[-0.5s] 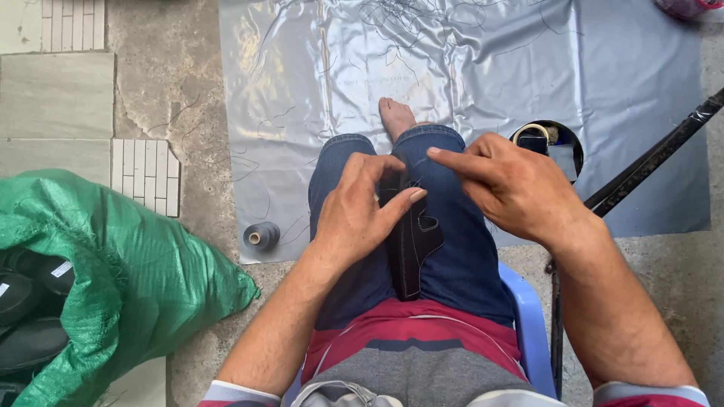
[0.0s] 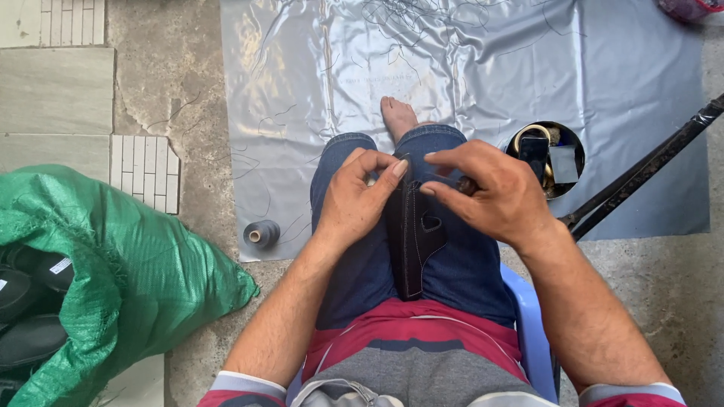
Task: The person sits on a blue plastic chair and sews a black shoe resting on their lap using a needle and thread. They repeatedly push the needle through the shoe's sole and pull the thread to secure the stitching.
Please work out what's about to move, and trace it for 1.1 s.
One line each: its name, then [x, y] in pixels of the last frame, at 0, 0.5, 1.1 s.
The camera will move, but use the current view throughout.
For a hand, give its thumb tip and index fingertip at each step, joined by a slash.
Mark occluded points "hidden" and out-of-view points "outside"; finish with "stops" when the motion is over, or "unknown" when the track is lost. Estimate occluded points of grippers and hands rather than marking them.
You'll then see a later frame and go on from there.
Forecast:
sewing awl with dark handle: [465, 185] [432, 209] [442, 199]
left hand: [403, 163]/[400, 167] [379, 200]/[385, 198] [389, 210]/[389, 182]
right hand: [424, 187]/[426, 160] [408, 202]/[409, 200] [418, 190]/[419, 195]

